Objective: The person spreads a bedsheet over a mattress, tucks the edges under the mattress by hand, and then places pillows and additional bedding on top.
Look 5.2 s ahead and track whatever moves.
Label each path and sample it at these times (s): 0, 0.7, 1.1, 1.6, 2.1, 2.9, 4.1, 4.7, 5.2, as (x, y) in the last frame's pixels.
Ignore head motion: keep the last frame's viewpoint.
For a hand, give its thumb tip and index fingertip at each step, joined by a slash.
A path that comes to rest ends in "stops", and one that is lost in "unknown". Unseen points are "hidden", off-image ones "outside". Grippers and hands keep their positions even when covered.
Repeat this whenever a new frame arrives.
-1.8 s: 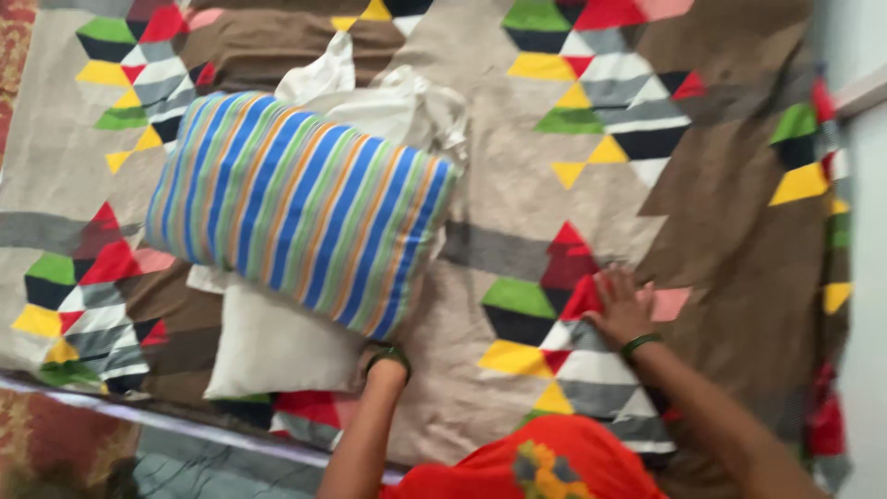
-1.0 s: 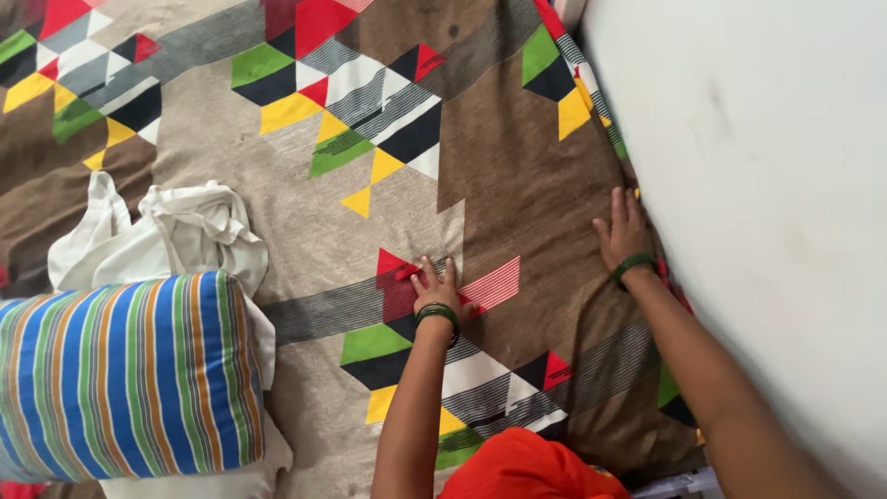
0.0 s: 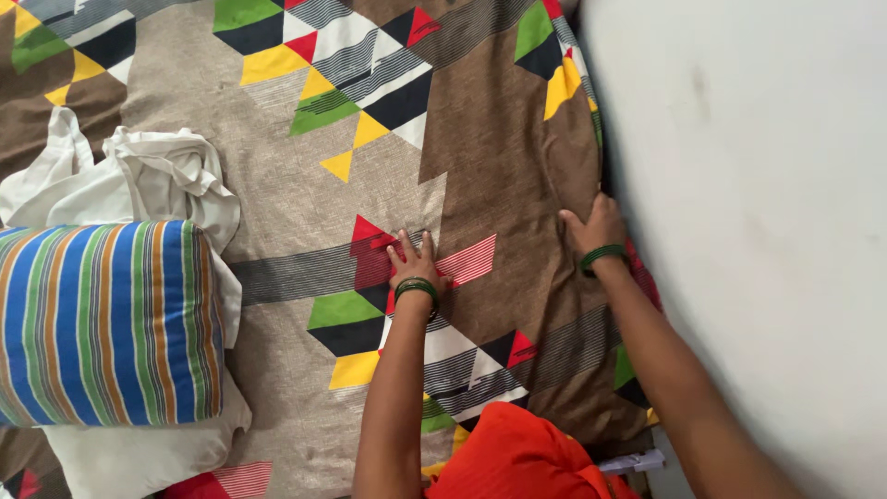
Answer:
geometric patterned bedsheet: (346, 208) (346, 172) (343, 181) (340, 181) (339, 183) (344, 199) (349, 211) (353, 200) (354, 205)
left hand: (454, 280)/(425, 231) (523, 200)/(496, 131) (524, 205)/(497, 132) (527, 205)/(498, 132) (522, 206)/(497, 134) (499, 229)/(485, 170) (491, 246)/(494, 188) (491, 255)/(489, 198) (475, 278)/(470, 231)
right hand: (564, 212)/(601, 197) (572, 154)/(592, 145) (571, 75)/(580, 69) (566, 73)/(563, 46) (533, 111)/(577, 76) (558, 117)/(574, 106) (582, 285)/(628, 261) (599, 284)/(615, 271) (592, 333)/(641, 308)

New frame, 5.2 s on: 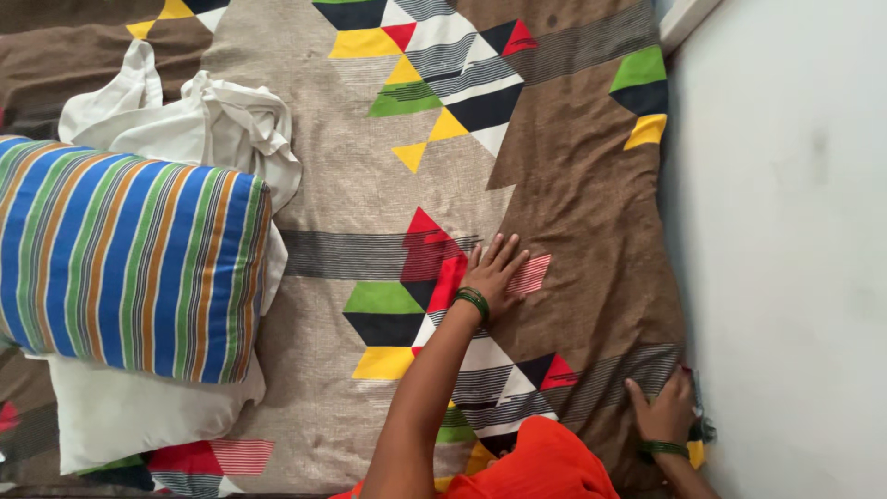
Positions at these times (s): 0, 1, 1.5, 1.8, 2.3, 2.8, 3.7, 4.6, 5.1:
blue striped pillow: (125, 261) (125, 261) (125, 261) (125, 261) (125, 261) (125, 261) (108, 249) (220, 104) (298, 2)
white pillow: (150, 405) (150, 405) (150, 405) (150, 405) (150, 405) (150, 405) (109, 399) (115, 423) (121, 383)
crumpled white pillowcase: (229, 132) (229, 132) (229, 132) (229, 132) (229, 132) (229, 132) (229, 132) (229, 132) (211, 170)
left hand: (521, 298)/(527, 250) (520, 301)/(527, 253) (478, 290)/(471, 252) (380, 323)/(362, 285) (381, 327)/(360, 288) (300, 431)/(296, 387) (173, 396)/(142, 377) (241, 405)/(207, 405) (260, 247)/(228, 261)
right hand: (627, 377)/(681, 362) (646, 375)/(664, 375) (551, 284)/(577, 248) (406, 298)/(409, 257) (418, 297)/(416, 260) (293, 315)/(289, 262) (142, 349)/(128, 273) unknown

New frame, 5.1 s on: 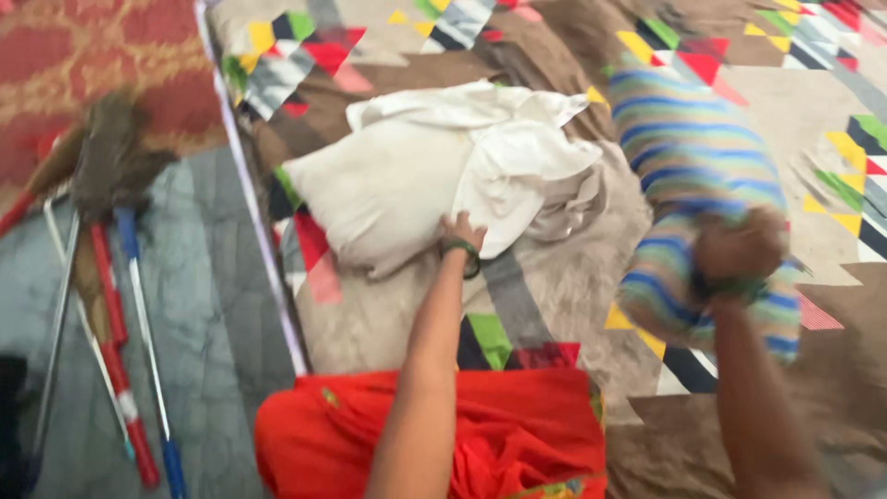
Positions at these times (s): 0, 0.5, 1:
blue striped pillow: (700, 208) (682, 252) (682, 252)
crumpled white pillowcase: (527, 180) (535, 212) (512, 280)
left hand: (482, 231)/(459, 212) (506, 288)/(505, 281) (469, 290)/(480, 269)
right hand: (718, 223)/(742, 221) (553, 241)/(563, 231) (502, 256)/(508, 235)

